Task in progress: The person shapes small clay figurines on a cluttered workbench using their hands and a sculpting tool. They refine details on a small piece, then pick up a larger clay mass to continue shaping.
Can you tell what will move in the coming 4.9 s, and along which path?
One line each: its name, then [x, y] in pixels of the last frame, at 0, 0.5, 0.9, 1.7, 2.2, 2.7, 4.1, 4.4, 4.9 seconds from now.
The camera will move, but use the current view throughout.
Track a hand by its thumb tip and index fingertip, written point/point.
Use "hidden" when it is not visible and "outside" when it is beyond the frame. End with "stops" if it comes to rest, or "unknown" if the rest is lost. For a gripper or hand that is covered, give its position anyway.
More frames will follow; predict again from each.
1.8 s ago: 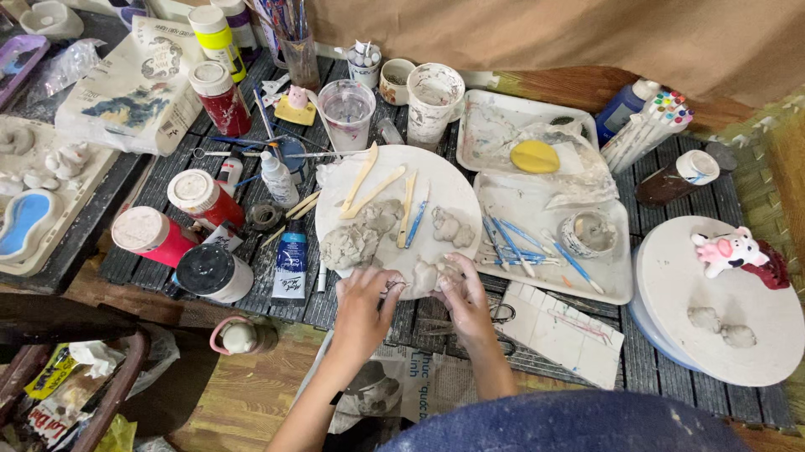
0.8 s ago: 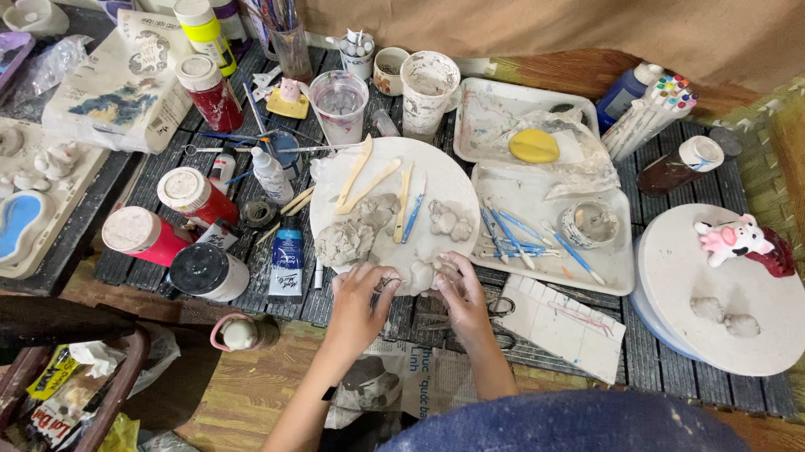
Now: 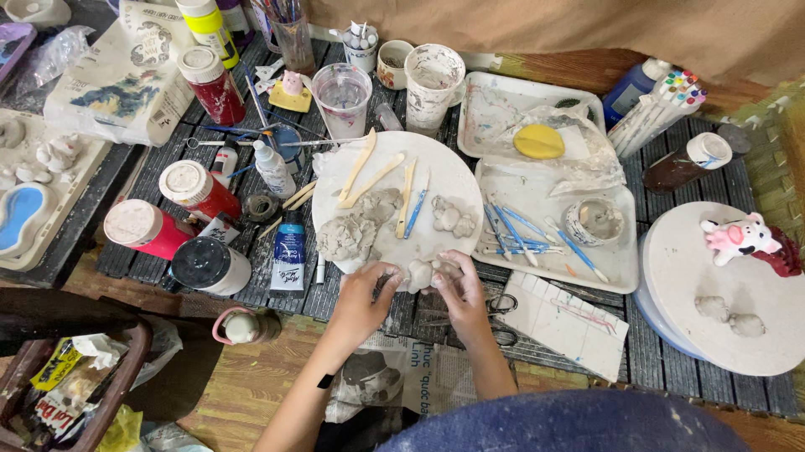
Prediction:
left hand: [398, 279]/[396, 275] [398, 278]/[395, 275] [398, 279]/[395, 275] [393, 275]/[391, 272] [391, 276]/[389, 270] [388, 273]/[387, 268] stops
right hand: [436, 275]/[440, 255] [432, 277]/[436, 258] [431, 277]/[436, 258] [427, 268]/[434, 252] [421, 280]/[406, 265] [418, 286]/[403, 272] [412, 288]/[401, 272] [402, 281]/[404, 268] [397, 280]/[401, 270]

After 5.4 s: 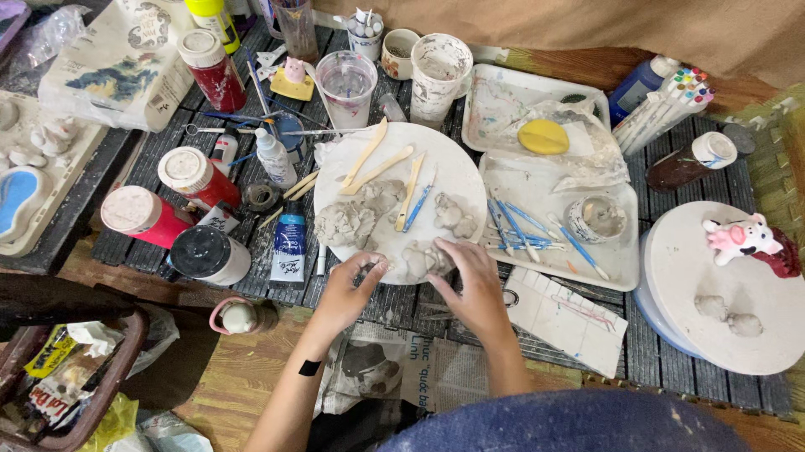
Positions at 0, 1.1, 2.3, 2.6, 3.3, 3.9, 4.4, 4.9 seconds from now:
small grey clay figurine: [428, 260] [445, 265] [433, 264] stops
left hand: [385, 267]/[386, 263] [410, 271]/[409, 265] [407, 268]/[404, 264] [407, 267]/[404, 265] [406, 269]/[404, 264] [408, 271]/[404, 265] [395, 275]/[394, 257] [401, 282]/[398, 266]
right hand: [426, 279]/[439, 240] [437, 281]/[446, 246] [426, 282]/[439, 245] [425, 283]/[439, 246] [423, 283]/[436, 248] [423, 284]/[435, 257] stops

